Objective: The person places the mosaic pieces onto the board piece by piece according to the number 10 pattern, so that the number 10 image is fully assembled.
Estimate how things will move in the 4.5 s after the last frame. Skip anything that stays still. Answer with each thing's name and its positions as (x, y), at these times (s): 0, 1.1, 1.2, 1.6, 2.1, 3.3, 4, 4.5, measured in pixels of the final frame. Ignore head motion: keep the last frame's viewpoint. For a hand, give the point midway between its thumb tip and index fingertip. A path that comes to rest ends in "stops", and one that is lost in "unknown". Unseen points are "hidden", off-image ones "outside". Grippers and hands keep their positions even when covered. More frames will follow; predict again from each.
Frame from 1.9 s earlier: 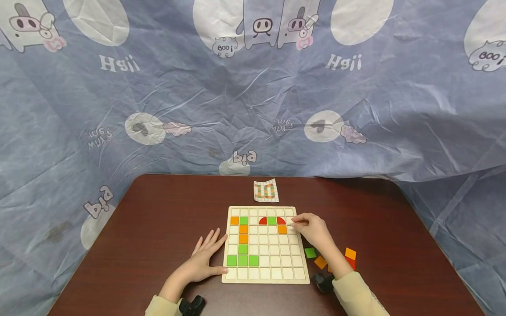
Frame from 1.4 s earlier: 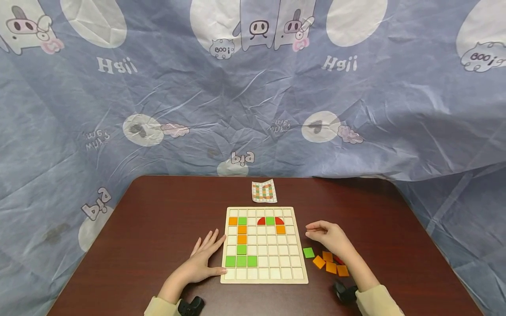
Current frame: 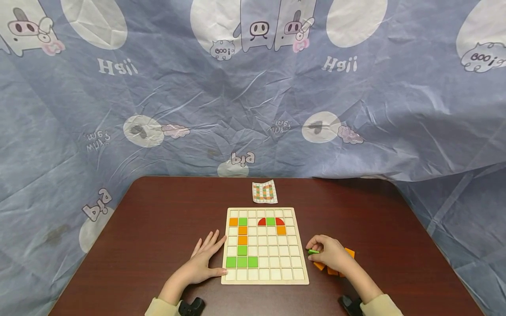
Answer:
green square tile: (313, 252) (292, 232) (291, 231) (283, 238) stops
right hand: (314, 256) (299, 230) (297, 230) (290, 236) (288, 238) (318, 236) (321, 263) (320, 266)

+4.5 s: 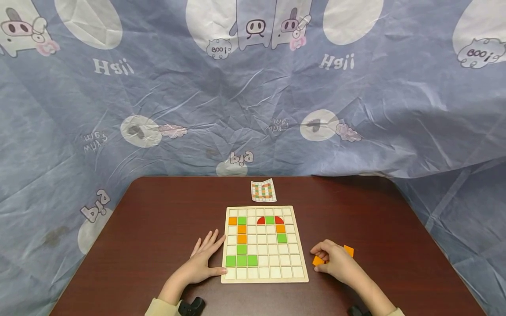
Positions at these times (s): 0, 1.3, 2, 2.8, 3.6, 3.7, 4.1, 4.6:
orange square tile: (318, 261) (296, 244) (283, 248) stops
right hand: (319, 264) (301, 243) (290, 246) (289, 247) (329, 238) (335, 242) (343, 251) (344, 253)

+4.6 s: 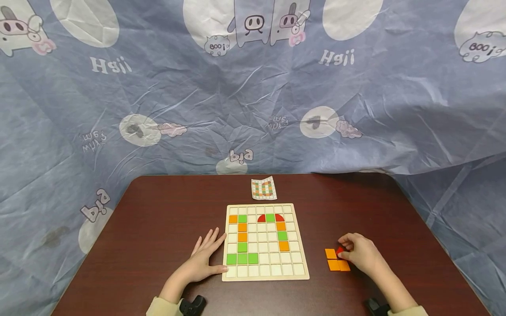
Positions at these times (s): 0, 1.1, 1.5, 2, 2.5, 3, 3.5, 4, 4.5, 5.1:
red quarter-circle tile: (340, 251) (337, 249) (334, 244) (320, 236) (304, 233) (291, 242) (286, 251) (285, 256) stops
right hand: (344, 250) (341, 252) (339, 249) (325, 240) (308, 236) (296, 244) (292, 249) (293, 256) stops

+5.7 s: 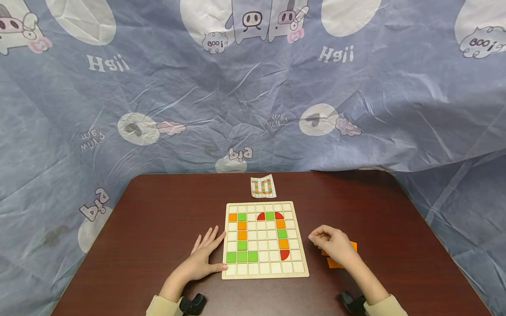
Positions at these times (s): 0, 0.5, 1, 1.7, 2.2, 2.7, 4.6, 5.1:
orange square tile: (324, 253) (324, 253) (326, 249) (327, 250) (323, 251) (299, 242) (273, 256) (275, 255)
right hand: (316, 238) (332, 240) (328, 249) (328, 253) (324, 253) (303, 240) (279, 255) (289, 247)

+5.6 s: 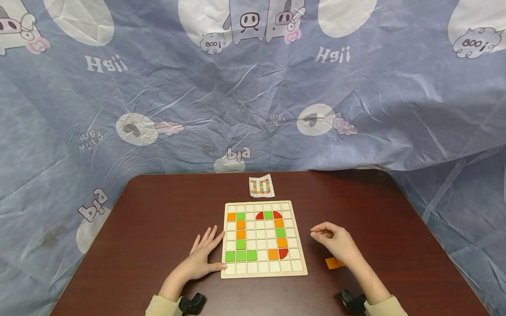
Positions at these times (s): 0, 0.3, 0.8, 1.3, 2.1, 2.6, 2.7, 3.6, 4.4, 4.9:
red quarter-circle tile: (348, 255) (348, 255) (347, 253) (349, 253) (329, 240) (281, 240) (274, 242) (263, 252) stops
right hand: (318, 233) (342, 236) (354, 254) (352, 257) (331, 243) (284, 239) (277, 242) (265, 252) (266, 253) (273, 247)

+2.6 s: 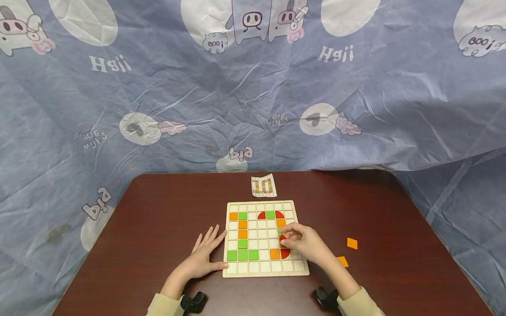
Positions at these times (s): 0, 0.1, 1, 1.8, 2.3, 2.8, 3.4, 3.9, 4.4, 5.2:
red quarter-circle tile: (283, 240) (276, 241) (265, 252) stops
orange square tile: (352, 243) (352, 243) (352, 243) (352, 243) (352, 243) (352, 243) (352, 243) (351, 243) (338, 238) (273, 233)
right hand: (286, 239) (279, 242) (267, 251) (268, 253) (275, 247) (328, 231) (355, 244) (355, 243) (342, 237) (279, 232)

